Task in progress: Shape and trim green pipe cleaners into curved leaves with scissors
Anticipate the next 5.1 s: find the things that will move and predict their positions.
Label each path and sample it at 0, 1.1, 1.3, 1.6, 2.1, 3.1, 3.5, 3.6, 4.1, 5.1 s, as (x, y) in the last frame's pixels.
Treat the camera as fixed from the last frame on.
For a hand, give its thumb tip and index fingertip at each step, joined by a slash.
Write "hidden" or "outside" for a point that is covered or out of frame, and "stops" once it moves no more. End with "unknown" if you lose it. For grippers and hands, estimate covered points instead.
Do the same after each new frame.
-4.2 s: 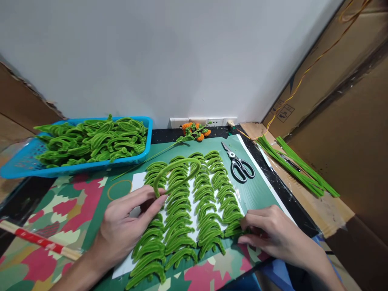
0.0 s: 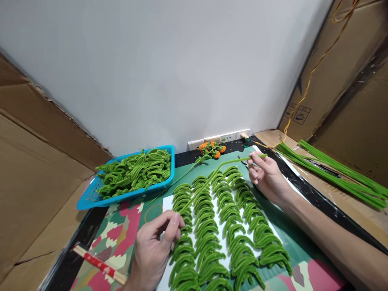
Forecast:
long green pipe cleaner: (213, 174) (228, 179) (229, 180) (228, 183) (222, 179) (71, 148) (65, 170) (68, 170) (125, 158) (155, 158)
yellow rubber band: (154, 213) (154, 213) (154, 213) (154, 213) (154, 213) hidden hidden hidden (147, 207) (169, 196)
left hand: (178, 215)/(181, 230) (202, 237)/(203, 260) (203, 237)/(200, 260) (203, 241)/(202, 260) (192, 242)/(197, 265) (116, 206)/(135, 204) (106, 206)/(128, 204) (107, 206)/(129, 204) (133, 203)/(149, 206) (144, 207)/(164, 204)
right hand: (253, 155)/(250, 157) (218, 231)/(220, 223) (219, 233)/(221, 225) (221, 236)/(218, 227) (224, 210)/(209, 182) (173, 213)/(169, 211) (158, 212)/(160, 212) (158, 213)/(161, 213) (150, 212)/(147, 216) (176, 195)/(170, 199)

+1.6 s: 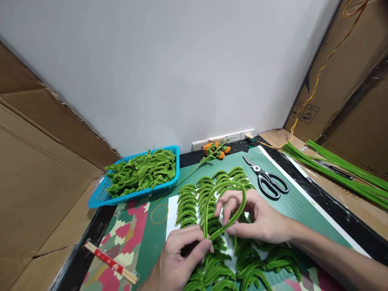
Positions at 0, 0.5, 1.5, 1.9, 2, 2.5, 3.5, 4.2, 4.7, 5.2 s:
long green pipe cleaner: (233, 183) (227, 179) (84, 148) (79, 168) (81, 168) (133, 157) (162, 158) (161, 163) (166, 166) (179, 165)
yellow rubber band: (160, 213) (160, 213) hidden hidden hidden (149, 209) (172, 197) (170, 204) (168, 213) (167, 216)
left hand: (209, 241)/(208, 259) (199, 241)/(204, 264) (125, 204)/(142, 202) (116, 203)/(136, 202) (117, 203)/(137, 202) (141, 201)/(156, 204) (152, 205)/(170, 203) (168, 216)/(182, 229) (170, 219)/(180, 234) (169, 218)/(183, 225)
right hand: (227, 236)/(224, 227) (230, 210)/(215, 182) (179, 212)/(175, 210) (164, 210)/(166, 211) (164, 211)/(167, 212) (157, 210)/(154, 214) (182, 194)/(177, 198) (179, 202)/(165, 206) (177, 210)/(161, 217) (181, 210)/(167, 218)

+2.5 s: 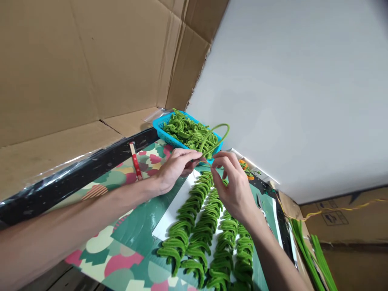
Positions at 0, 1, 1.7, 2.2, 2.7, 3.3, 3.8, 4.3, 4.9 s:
long green pipe cleaner: (227, 125) (243, 143) (244, 146) (247, 152) (253, 158) (253, 152) (266, 183) (263, 201) (257, 192)
yellow rubber band: (208, 162) (217, 169) (218, 172) (214, 176) (212, 177) (206, 186) (237, 199) (272, 204) (270, 189)
left hand: (204, 152)/(204, 162) (210, 162)/(212, 171) (218, 179)/(215, 195) (219, 182)/(211, 196) (221, 181)/(211, 192) (221, 178)/(212, 189) (222, 188)/(210, 199) (217, 196)/(205, 203) (218, 203)/(202, 212)
right hand: (214, 169)/(210, 169) (228, 174)/(222, 173) (224, 177)/(219, 171) (221, 181)/(216, 175) (223, 184)/(219, 180) (224, 191)/(223, 188) (248, 196)/(245, 195) (286, 203)/(285, 201) (269, 207)/(284, 185)

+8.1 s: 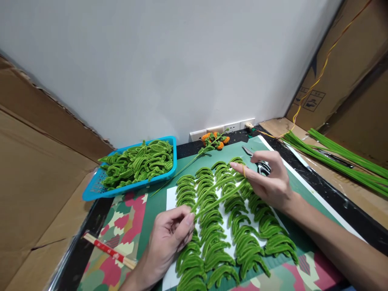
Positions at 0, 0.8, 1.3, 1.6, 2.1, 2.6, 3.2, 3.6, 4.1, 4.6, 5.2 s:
long green pipe cleaner: (246, 178) (244, 175) (248, 178) (245, 179) (237, 170) (238, 172) (242, 177) (239, 176) (239, 177) (240, 174) (234, 176)
yellow rubber band: (244, 171) (252, 166) (247, 171) (246, 173) (231, 167) (231, 166) (239, 168) (240, 166) (246, 159) (262, 149) (240, 169)
left hand: (194, 213)/(186, 233) (193, 214)/(184, 235) (194, 215)/(185, 236) (191, 214)/(182, 235) (188, 210)/(180, 230) (192, 217)/(179, 238) (195, 225)/(182, 245) (199, 232)/(185, 250) (195, 233)/(183, 251) (183, 217)/(171, 239) (181, 198)/(176, 219)
right hand: (249, 167)/(234, 162) (261, 157)/(257, 161) (241, 171)/(229, 168) (240, 175)/(230, 172) (235, 181)/(230, 161) (241, 176)/(230, 163) (245, 170)/(234, 163) (247, 164)/(238, 158) (263, 148)/(254, 144) (290, 134)/(281, 128) (256, 169)/(239, 159)

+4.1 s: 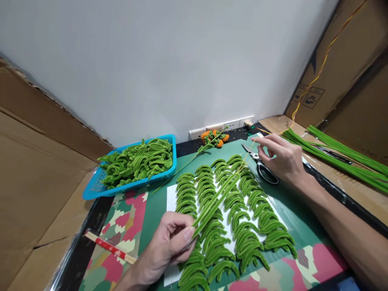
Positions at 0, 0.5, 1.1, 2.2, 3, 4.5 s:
long green pipe cleaner: (238, 174) (239, 171) (233, 173) (233, 172) (231, 169) (224, 172)
yellow rubber band: (246, 157) (261, 147) (239, 167) (247, 157) (249, 152) (267, 153)
left hand: (195, 229)/(183, 248) (183, 214)/(172, 236) (181, 195)/(176, 216) (179, 205)/(175, 226) (178, 201)/(173, 221) (166, 193)/(152, 213)
right hand: (262, 145)/(253, 141) (289, 131)/(280, 125) (255, 166)/(238, 156) (277, 146)/(261, 137) (277, 147)/(262, 137) (315, 137)/(303, 140)

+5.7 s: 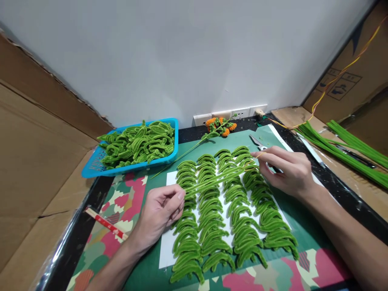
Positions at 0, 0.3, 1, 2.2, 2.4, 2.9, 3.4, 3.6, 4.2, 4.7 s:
long green pipe cleaner: (242, 168) (245, 171) (250, 177) (239, 171) (241, 168) stops
yellow rubber band: (251, 162) (253, 163) (250, 168) (243, 166) (247, 164) (253, 163) (255, 157) (258, 155) (278, 149) (284, 148)
left hand: (185, 191)/(178, 209) (187, 193)/(180, 211) (188, 196)/(181, 215) (183, 193)/(176, 212) (182, 192)/(174, 211) (181, 193)/(172, 213) (183, 197)/(176, 216) (184, 201)/(175, 220) (180, 203)/(170, 222) (172, 200)/(161, 220)
right hand: (262, 160)/(253, 160) (260, 160)/(251, 160) (254, 166)/(248, 165) (256, 167)/(244, 164) (259, 163)/(248, 159) (265, 155)/(256, 149) (269, 147)/(265, 147) (276, 142)/(274, 141) (312, 127)/(316, 124) (329, 122)/(334, 121)

